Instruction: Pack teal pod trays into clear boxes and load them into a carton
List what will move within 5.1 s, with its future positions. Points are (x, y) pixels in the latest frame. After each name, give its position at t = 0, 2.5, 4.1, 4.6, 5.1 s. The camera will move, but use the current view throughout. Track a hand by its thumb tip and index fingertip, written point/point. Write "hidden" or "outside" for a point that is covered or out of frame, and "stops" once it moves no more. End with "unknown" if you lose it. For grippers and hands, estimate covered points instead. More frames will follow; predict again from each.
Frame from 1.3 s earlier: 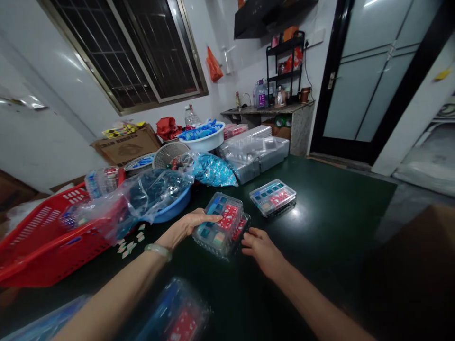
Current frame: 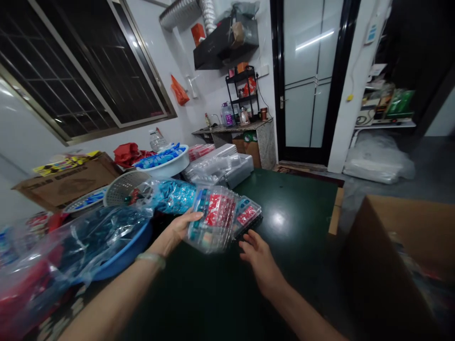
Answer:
stack of clear boxes with teal pods and red packets: (212, 218) (227, 208) hidden outside outside
right hand: (244, 240)/(248, 229) (234, 233)/(239, 217) unknown

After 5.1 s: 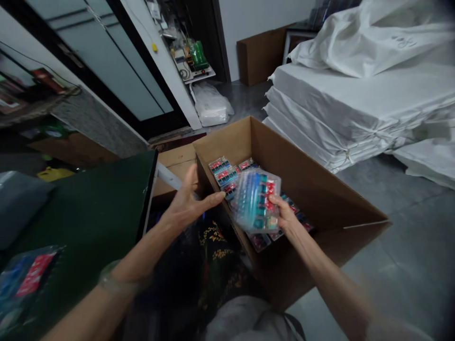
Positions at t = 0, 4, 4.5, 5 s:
single clear box with red packet: (28, 277) (28, 277) outside outside

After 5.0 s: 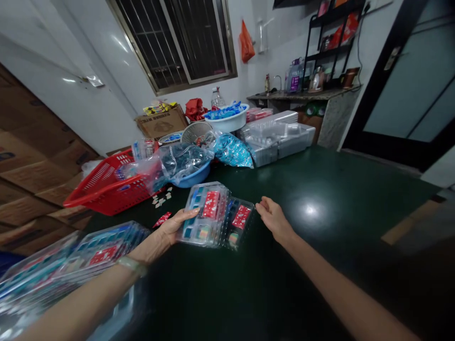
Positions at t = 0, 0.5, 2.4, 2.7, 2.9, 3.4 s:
stack of clear boxes with teal pods and red packets: (205, 215) (223, 215) (126, 312) outside outside outside
left hand: (202, 211)/(205, 210) (218, 207)/(220, 208) (116, 304)/(133, 289) unknown
right hand: (256, 204)/(258, 198) (246, 215)/(247, 219) (149, 267)/(140, 262) (136, 280)/(139, 270) (121, 317)/(118, 300) (124, 299)/(141, 284)

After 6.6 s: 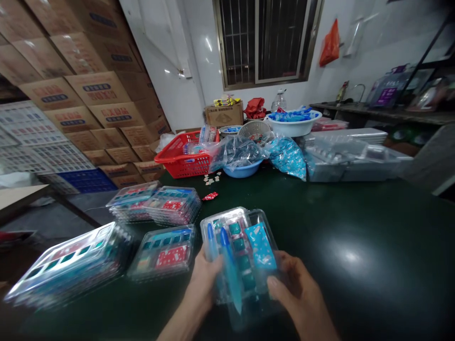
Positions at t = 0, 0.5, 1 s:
stack of clear boxes with teal pods and red packets: (226, 248) (242, 256) (246, 259)
left hand: (230, 253)/(226, 240) (237, 251)/(233, 240) (220, 239)/(239, 240)
right hand: (273, 278)/(279, 271) (282, 268)/(278, 259) (273, 267)/(268, 269)

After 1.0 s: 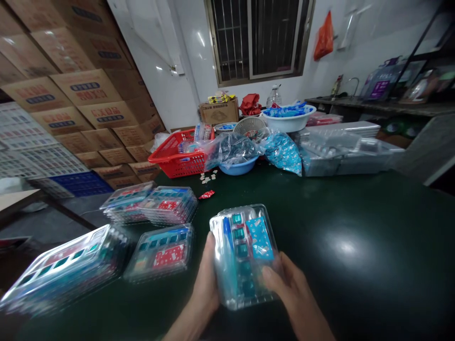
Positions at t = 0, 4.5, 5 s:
stack of clear boxes with teal pods and red packets: (242, 256) (242, 252) (275, 258)
clear box with teal pods and blue packet: (245, 254) (243, 277) (275, 278)
right hand: (268, 262)/(264, 264) (254, 290)/(274, 231) unknown

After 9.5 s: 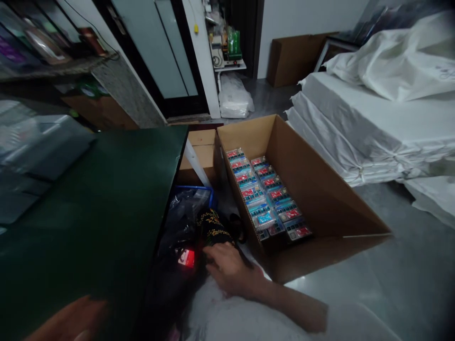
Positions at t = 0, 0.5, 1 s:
right hand: (209, 269)/(202, 254) outside unknown

